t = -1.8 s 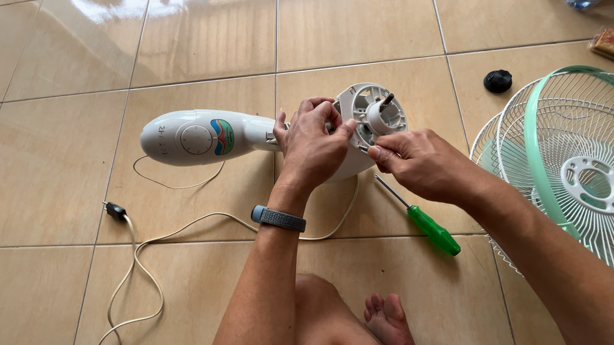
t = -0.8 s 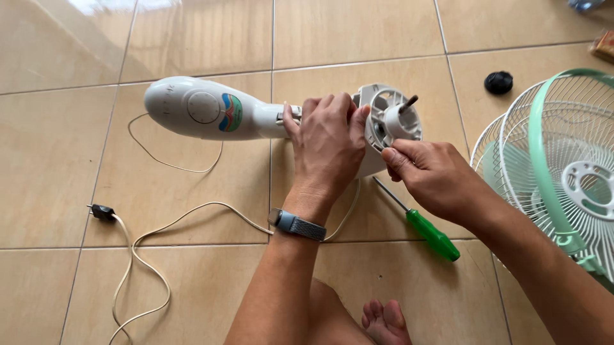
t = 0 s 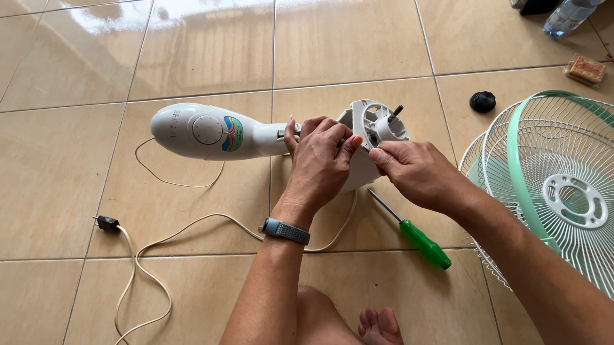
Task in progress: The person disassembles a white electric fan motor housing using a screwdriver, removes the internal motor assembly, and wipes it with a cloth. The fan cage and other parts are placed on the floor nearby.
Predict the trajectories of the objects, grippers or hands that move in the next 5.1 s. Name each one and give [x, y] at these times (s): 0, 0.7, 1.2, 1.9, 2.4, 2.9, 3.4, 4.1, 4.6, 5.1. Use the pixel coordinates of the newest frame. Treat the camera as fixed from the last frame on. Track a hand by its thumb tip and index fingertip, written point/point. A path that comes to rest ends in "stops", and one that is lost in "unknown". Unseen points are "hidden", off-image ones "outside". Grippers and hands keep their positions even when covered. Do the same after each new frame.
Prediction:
white fan body with motor housing: [269, 140] [272, 142] [278, 145] [273, 146] [273, 148] [272, 153] [264, 155] [272, 151] [271, 152] [258, 151]
round white motor front cover: [380, 129] [381, 130] [387, 130] [379, 124] [367, 118] [362, 116] [373, 132] [378, 129] [378, 137] [358, 145]
red-handled screwdriver: [367, 149] [375, 151] [377, 149] [437, 163] [398, 139] [365, 118] [386, 114] hidden hidden [410, 240]
left hand: [357, 139]/[354, 144] [358, 143]/[353, 148] [364, 142]/[356, 147] [367, 144]/[359, 148] [368, 149]/[364, 142] [365, 146]/[363, 141] [362, 152]/[358, 144] [388, 164]/[358, 144] [370, 175]/[358, 151] [356, 186]/[336, 159]
right hand: [375, 151]/[384, 170] [380, 150]/[395, 175] [383, 148]/[392, 165] [377, 154]/[390, 150] [366, 125]/[384, 137] [357, 128]/[383, 141] [370, 124]/[392, 137] [394, 167]/[403, 145] [392, 173]/[397, 162] [394, 163]/[382, 180]

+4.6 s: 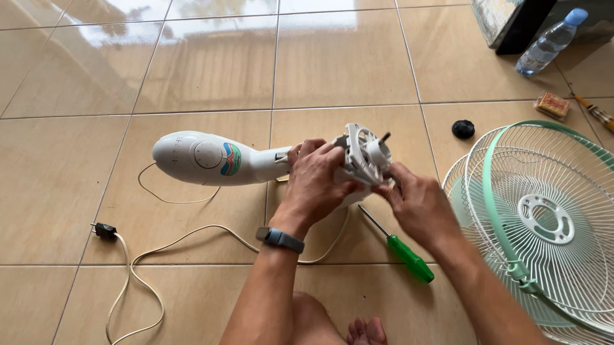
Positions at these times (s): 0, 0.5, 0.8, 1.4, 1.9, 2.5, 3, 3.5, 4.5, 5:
white fan body with motor housing: [270, 164] [254, 162] [254, 162] [251, 160] [286, 129] [313, 126] [310, 124] [309, 122] [309, 122] [307, 126]
round white motor front cover: [367, 155] [351, 162] [351, 158] [354, 155] [367, 135] [382, 158] [380, 155] [380, 154] [380, 154] [402, 160]
red-handled screwdriver: hidden [395, 251] [381, 244] [414, 229] [428, 256] [420, 252] [394, 208] [396, 202] [395, 211] [430, 269]
left hand: [359, 189]/[349, 167] [346, 198]/[329, 173] [353, 195]/[339, 175] [357, 191]/[323, 158] [365, 179]/[379, 152] [370, 183]/[371, 142] [371, 181]/[372, 140] [369, 174]/[371, 139] [373, 176]/[374, 139] [371, 186]/[364, 135]
right hand: [378, 188]/[384, 178] [381, 179]/[370, 195] [375, 173]/[374, 189] [394, 184]/[386, 197] [394, 190]/[382, 201] [391, 194]/[381, 202] [382, 179]/[377, 182] [382, 175]/[378, 182] [379, 190]/[385, 195] [408, 194]/[410, 201]

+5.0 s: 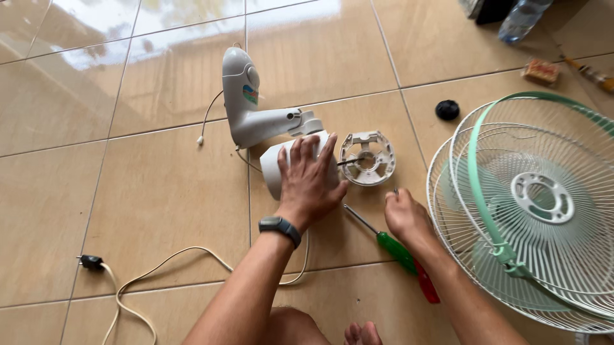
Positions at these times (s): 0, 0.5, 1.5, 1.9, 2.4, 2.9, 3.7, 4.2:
round white motor front cover: [366, 158] [366, 158] [379, 152] [371, 137] [364, 166] [362, 184] [340, 162] [345, 165]
red-handled screwdriver: [420, 266] [426, 258] [416, 315] stops
off-white cloth: hidden outside outside outside hidden [342, 170] [328, 278] [280, 329]
left hand: [345, 187]/[331, 135] [344, 200]/[338, 146] [363, 170]/[358, 170] [359, 143]/[362, 149] [321, 163]/[345, 156] [321, 170]/[344, 171] [306, 168]/[322, 165] [311, 164]/[327, 162]
right hand: [390, 190]/[396, 195] [405, 236]/[413, 233] outside outside [532, 205]/[540, 131] [380, 132]/[350, 110] [391, 195]/[390, 155] [375, 258]/[369, 213]

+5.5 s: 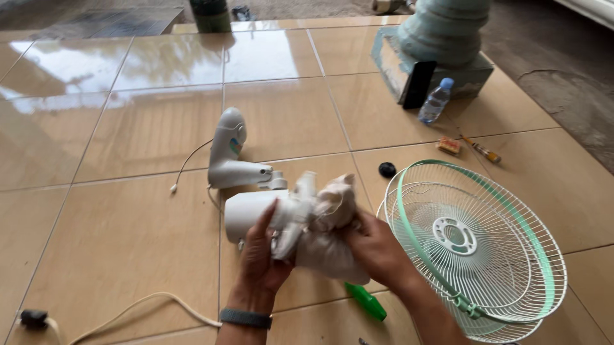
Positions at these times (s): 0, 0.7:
off-white cloth: [331, 230] [334, 252]
left hand: [274, 202]/[293, 204] [279, 196]/[306, 203]
right hand: [349, 222]/[336, 201] [334, 244]/[334, 233]

